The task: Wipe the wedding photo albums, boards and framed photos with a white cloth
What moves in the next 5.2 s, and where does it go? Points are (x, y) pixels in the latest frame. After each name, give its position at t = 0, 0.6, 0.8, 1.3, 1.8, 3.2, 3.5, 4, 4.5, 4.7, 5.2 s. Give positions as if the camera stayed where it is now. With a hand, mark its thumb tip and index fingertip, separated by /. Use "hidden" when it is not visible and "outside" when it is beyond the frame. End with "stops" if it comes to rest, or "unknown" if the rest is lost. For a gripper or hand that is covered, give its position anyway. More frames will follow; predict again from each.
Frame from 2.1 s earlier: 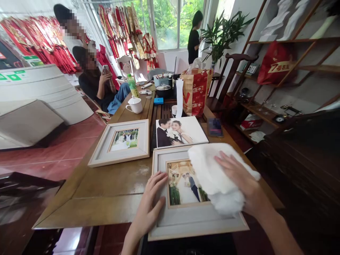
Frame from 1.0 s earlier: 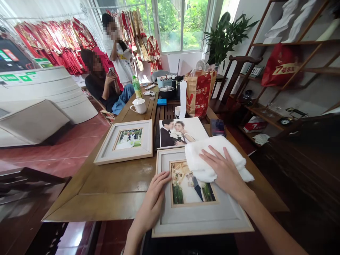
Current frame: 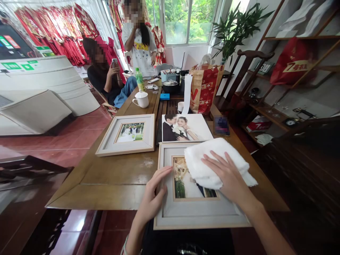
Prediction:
white cloth: (217, 163) (220, 158) (216, 161) (218, 183) (184, 154) (205, 168) (199, 174) (204, 212) (223, 155) (233, 178) (230, 176)
left hand: (165, 184)/(174, 171) (165, 189)/(172, 165) (165, 188)/(172, 165) (164, 190)/(173, 166) (164, 191)/(167, 161) (167, 181)/(173, 165) (166, 181)/(168, 162) unknown
right hand: (222, 179)/(201, 161) (221, 169)/(205, 155) (216, 175)/(200, 160) (217, 197)/(200, 180) (192, 168)/(172, 159) (211, 179)/(191, 164) (205, 191)/(179, 177) (222, 236)/(184, 214) (222, 168)/(205, 156) (237, 198)/(210, 180) (219, 188)/(208, 172)

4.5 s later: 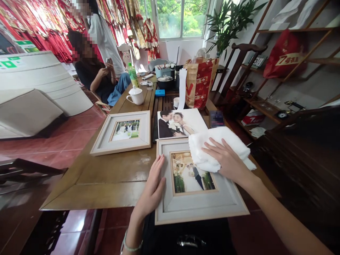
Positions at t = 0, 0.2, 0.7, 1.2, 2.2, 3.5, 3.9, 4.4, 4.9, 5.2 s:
white cloth: (219, 149) (229, 170) (226, 168) (231, 188) (225, 195) (215, 199) (198, 181) (182, 147) (205, 207) (202, 160)
right hand: (218, 161)/(202, 150) (232, 188)/(207, 173) (216, 180)/(204, 165) (241, 209)/(207, 187) (229, 212)/(197, 194) (212, 210)/(192, 209) (204, 195)/(177, 186) (191, 159)/(168, 152) (200, 227)/(182, 227) (210, 177)/(184, 161)

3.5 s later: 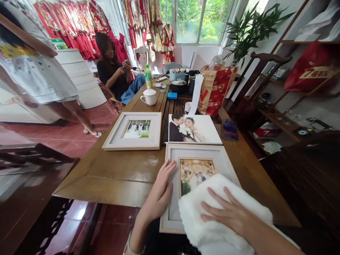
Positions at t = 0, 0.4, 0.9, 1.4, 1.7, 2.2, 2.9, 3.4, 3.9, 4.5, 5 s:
white cloth: (223, 214) (206, 192) (191, 153) (211, 220) (212, 169) (207, 220) (213, 194) (219, 174) (221, 159) (261, 222) (230, 158)
right hand: (219, 226)/(197, 221) (212, 208)/(184, 193) (200, 167)/(176, 156) (203, 242)/(184, 238) (219, 189)/(192, 167) (209, 244)/(184, 236) (223, 214)/(190, 194) (228, 196)/(198, 174) (225, 174)/(200, 157) (264, 235)/(231, 218) (235, 176)/(212, 156)

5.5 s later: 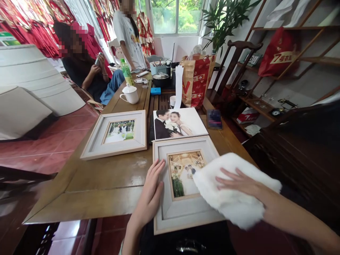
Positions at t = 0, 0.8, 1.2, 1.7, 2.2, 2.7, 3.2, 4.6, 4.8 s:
white cloth: (219, 164) (225, 203) (204, 161) (193, 214) (191, 150) (195, 160) (203, 195) (197, 162) (195, 154)

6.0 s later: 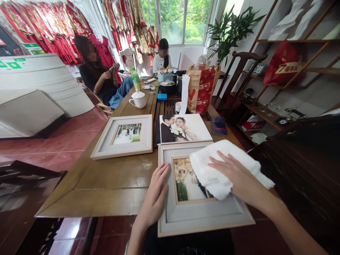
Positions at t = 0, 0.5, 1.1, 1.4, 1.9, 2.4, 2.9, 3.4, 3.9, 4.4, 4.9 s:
white cloth: (226, 168) (238, 189) (234, 183) (233, 184) (213, 161) (219, 199) (205, 174) (204, 173) (203, 172) (190, 152) (200, 198)
right hand: (233, 181)/(208, 167) (247, 202)/(218, 183) (243, 201)/(215, 175) (229, 197)/(213, 176) (208, 176)/(196, 163) (220, 221)/(203, 196) (206, 189)/(189, 176) unknown

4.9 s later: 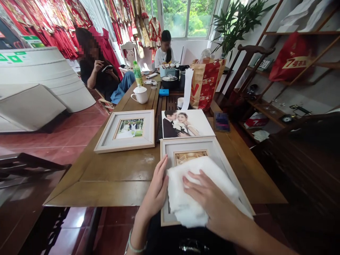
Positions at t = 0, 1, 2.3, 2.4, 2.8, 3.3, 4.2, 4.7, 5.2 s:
white cloth: (202, 191) (226, 205) (218, 148) (220, 155) (232, 196) (215, 156) (216, 177) (209, 166) hidden
left hand: (167, 176)/(169, 158) (172, 179)/(173, 160) (171, 179)/(176, 163) (170, 179)/(175, 162) (170, 179)/(176, 163) stops
right hand: (208, 212)/(181, 191) (242, 219)/(206, 201) (211, 160)/(201, 145) (216, 169)/(203, 155) (231, 215)/(214, 193) (214, 170)/(203, 157) (221, 192)/(198, 174) (214, 180)/(195, 170) unknown

